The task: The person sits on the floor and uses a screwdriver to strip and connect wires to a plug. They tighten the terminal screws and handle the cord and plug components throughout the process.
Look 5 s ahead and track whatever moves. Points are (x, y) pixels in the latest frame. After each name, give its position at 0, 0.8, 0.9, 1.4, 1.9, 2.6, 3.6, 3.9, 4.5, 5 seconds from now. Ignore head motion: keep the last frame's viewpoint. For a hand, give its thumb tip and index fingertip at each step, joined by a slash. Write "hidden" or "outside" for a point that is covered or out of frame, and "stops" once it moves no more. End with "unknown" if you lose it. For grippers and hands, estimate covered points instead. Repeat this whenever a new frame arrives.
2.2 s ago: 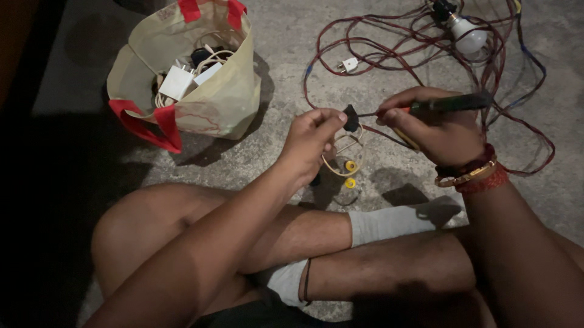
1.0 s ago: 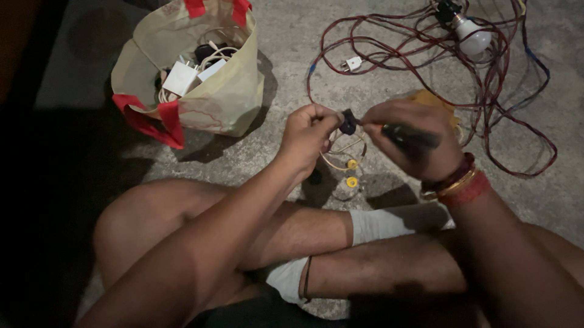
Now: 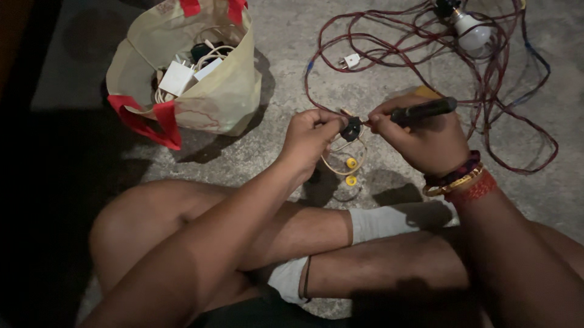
screwdriver with black and orange handle: (406, 115) (409, 119) (422, 110) (379, 109) (376, 129) (420, 101) (382, 144) (391, 127) (390, 129) (385, 141)
black plug body: (351, 128) (344, 115) (345, 115) (358, 125) (379, 134) (370, 155) stops
coiled beige cord: (344, 153) (341, 146) (342, 147) (347, 156) (325, 131) (329, 130) (334, 135) stops
left hand: (344, 122)/(344, 124) (334, 112)/(338, 106) (335, 113)/(338, 105) (351, 129)/(352, 122) (307, 87)/(305, 79) (307, 86)/(303, 79) (318, 96)/(316, 87) stops
right hand: (375, 120)/(379, 114) (375, 117)/(372, 113) (390, 105)/(386, 105) (366, 130)/(372, 128) (374, 145)/(380, 134) (435, 114)/(421, 98) (381, 136)/(385, 142) (388, 130)/(390, 131) (386, 134)/(387, 133) (383, 139)/(386, 142)

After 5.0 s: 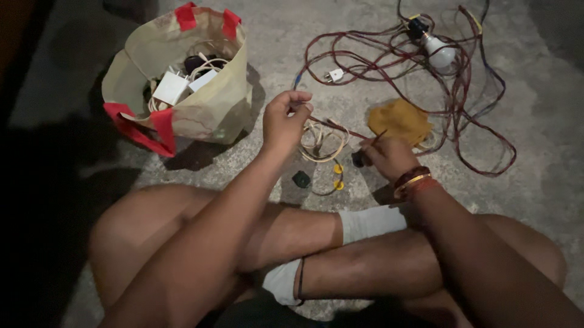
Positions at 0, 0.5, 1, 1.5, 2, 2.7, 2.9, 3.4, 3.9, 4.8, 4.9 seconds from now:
screwdriver with black and orange handle: (370, 148) (370, 153) (386, 136) (405, 119) (403, 172) (386, 146) (380, 158) (387, 129) (366, 142) (370, 133) (369, 139)
black plug body: (358, 159) (361, 160) (373, 142) (367, 162) (360, 184) stops
coiled beige cord: (323, 140) (325, 141) (328, 159) (324, 151) (320, 143) (321, 141) (321, 139) (333, 146) (343, 140) (334, 146) (336, 147)
metal plug pin insert: hidden hidden hidden hidden hidden (300, 112) (298, 112) (322, 117) (329, 113) (340, 137) (341, 134)
left hand: (311, 106)/(310, 98) (314, 107)/(313, 100) (332, 136)/(335, 129) (319, 128)/(323, 121) (305, 110)/(305, 103) (307, 117)/(311, 97) (308, 120)/(309, 92) (324, 121)/(330, 105) (331, 122)/(337, 99) (341, 141)/(347, 132) (339, 137)/(343, 129)
right hand: (368, 146)/(371, 149) (361, 162)/(375, 155) (376, 139)/(372, 145) (400, 125)/(398, 116) (401, 182)/(396, 165) (382, 149)/(389, 148) (377, 162)/(381, 163) (387, 132)/(387, 142) (370, 143)/(361, 152) (358, 147)/(371, 143) (357, 152)/(368, 148)

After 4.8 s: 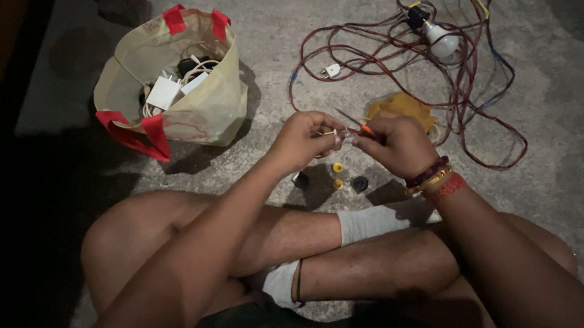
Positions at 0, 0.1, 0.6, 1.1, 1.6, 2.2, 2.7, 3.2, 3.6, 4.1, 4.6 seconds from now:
screwdriver with black and orange handle: (367, 129) (366, 135) (361, 128) (366, 133) (370, 129) (369, 130) (371, 136) (370, 136) (374, 136) (362, 137) (356, 137)
coiled beige cord: (330, 144) (332, 145) (334, 136) (333, 139) (336, 137) (339, 138) (337, 141) (339, 144) (340, 145) (344, 146) (347, 149)
metal plug pin insert: (336, 134) (337, 131) (325, 112) (323, 111) (326, 111) (325, 114) (329, 119) (327, 122) (332, 126) (333, 131) (337, 134)
left hand: (338, 139)/(343, 129) (335, 134)/(340, 126) (323, 114)/(331, 103) (325, 115)/(330, 105) (327, 117)/(331, 107) (325, 118)/(332, 112) (330, 125)/(335, 119) (328, 127)/(333, 121) (332, 129)/(337, 124) (333, 135)/(338, 128) (335, 139)/(341, 133)
right hand: (355, 144)/(369, 139) (354, 149)/(366, 145) (364, 136)/(357, 135) (375, 139)/(360, 132) (380, 136)/(368, 124) (377, 138)/(366, 126) (379, 139)/(376, 151) (376, 142)/(372, 137) (373, 142)/(379, 137) (371, 145)/(360, 143) (367, 145)/(355, 140)

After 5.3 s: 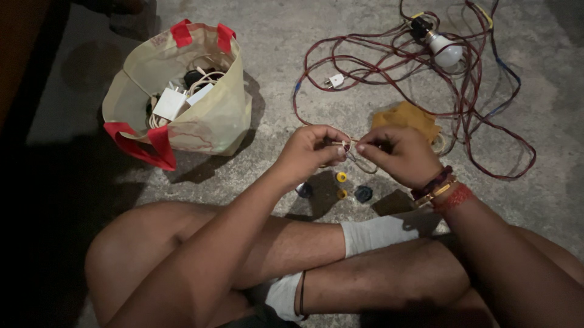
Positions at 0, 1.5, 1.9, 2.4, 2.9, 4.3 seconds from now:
screwdriver with black and orange handle: (372, 146) (373, 154) (394, 178) (376, 167) (361, 152) (365, 152)
right hand: (361, 151)/(361, 147) (363, 159)/(360, 161) (366, 162)/(358, 173) (364, 163)/(359, 165) (366, 160)/(361, 152) (372, 153)/(367, 151)

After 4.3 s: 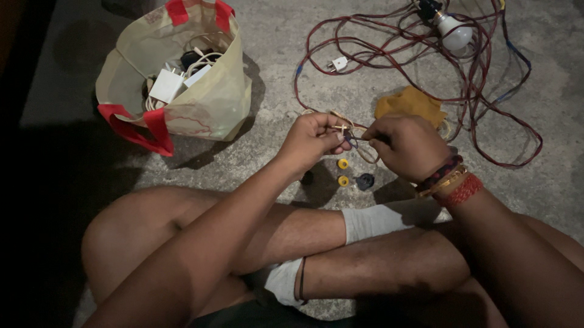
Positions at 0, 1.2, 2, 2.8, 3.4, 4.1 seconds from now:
screwdriver with black and orange handle: (367, 140) (365, 143) (384, 139) (381, 141) (405, 143) (372, 190)
coiled beige cord: (358, 149) (356, 151) (360, 146) (349, 149) (347, 139) (337, 142)
metal plug pin insert: (343, 129) (342, 131) (348, 133) (348, 134) (340, 123) (332, 119)
left hand: (342, 136)/(348, 130) (341, 136)/(348, 129) (344, 136)/(348, 127) (346, 134)/(355, 126) (337, 127)/(342, 115) (332, 120)/(338, 111)
right hand: (374, 141)/(369, 139) (368, 148)/(370, 135) (367, 138)/(361, 141) (364, 141)/(371, 135) (436, 84)/(397, 107) (371, 184)/(346, 197)

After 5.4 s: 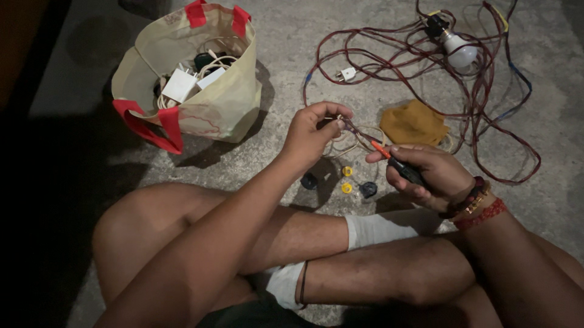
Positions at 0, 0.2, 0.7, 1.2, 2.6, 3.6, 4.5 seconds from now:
screwdriver with black and orange handle: (387, 154) (387, 155) (387, 153) (392, 153) (366, 140) (381, 156) (396, 133)
black plug body: (368, 190) (368, 190) (368, 190) (368, 190) (368, 190) (368, 190) (366, 171)
coiled beige cord: (349, 141) (350, 141) (351, 143) (355, 146) (341, 144) (334, 136) (334, 136)
metal plug pin insert: (340, 120) (341, 119) (345, 126) (345, 127) (351, 140) hidden (303, 166)
left hand: (342, 124)/(349, 115) (342, 125)/(349, 116) (343, 130)/(350, 120) (344, 132)/(351, 122) (354, 144)/(358, 139) (306, 163)/(310, 158) (364, 178)/(366, 167)
right hand: (398, 147)/(371, 159) (398, 149)/(372, 160) (396, 157)/(378, 164) (405, 152)/(396, 164) (360, 158)/(366, 149) (383, 174)/(387, 169) (384, 152)/(392, 149)

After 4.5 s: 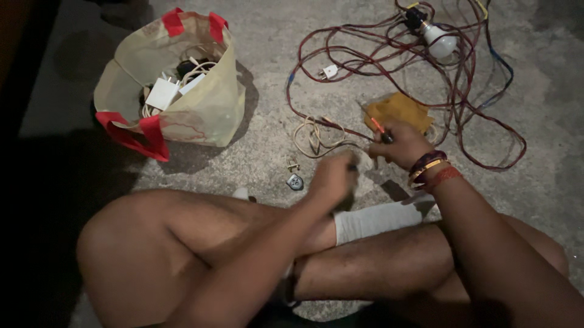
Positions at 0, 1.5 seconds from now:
screwdriver with black and orange handle: (380, 128) (349, 130)
black plug body: (351, 168) (331, 148)
left hand: (352, 174)/(353, 164) (329, 160)/(337, 136)
right hand: (369, 148)/(378, 144) (346, 148)/(351, 144)

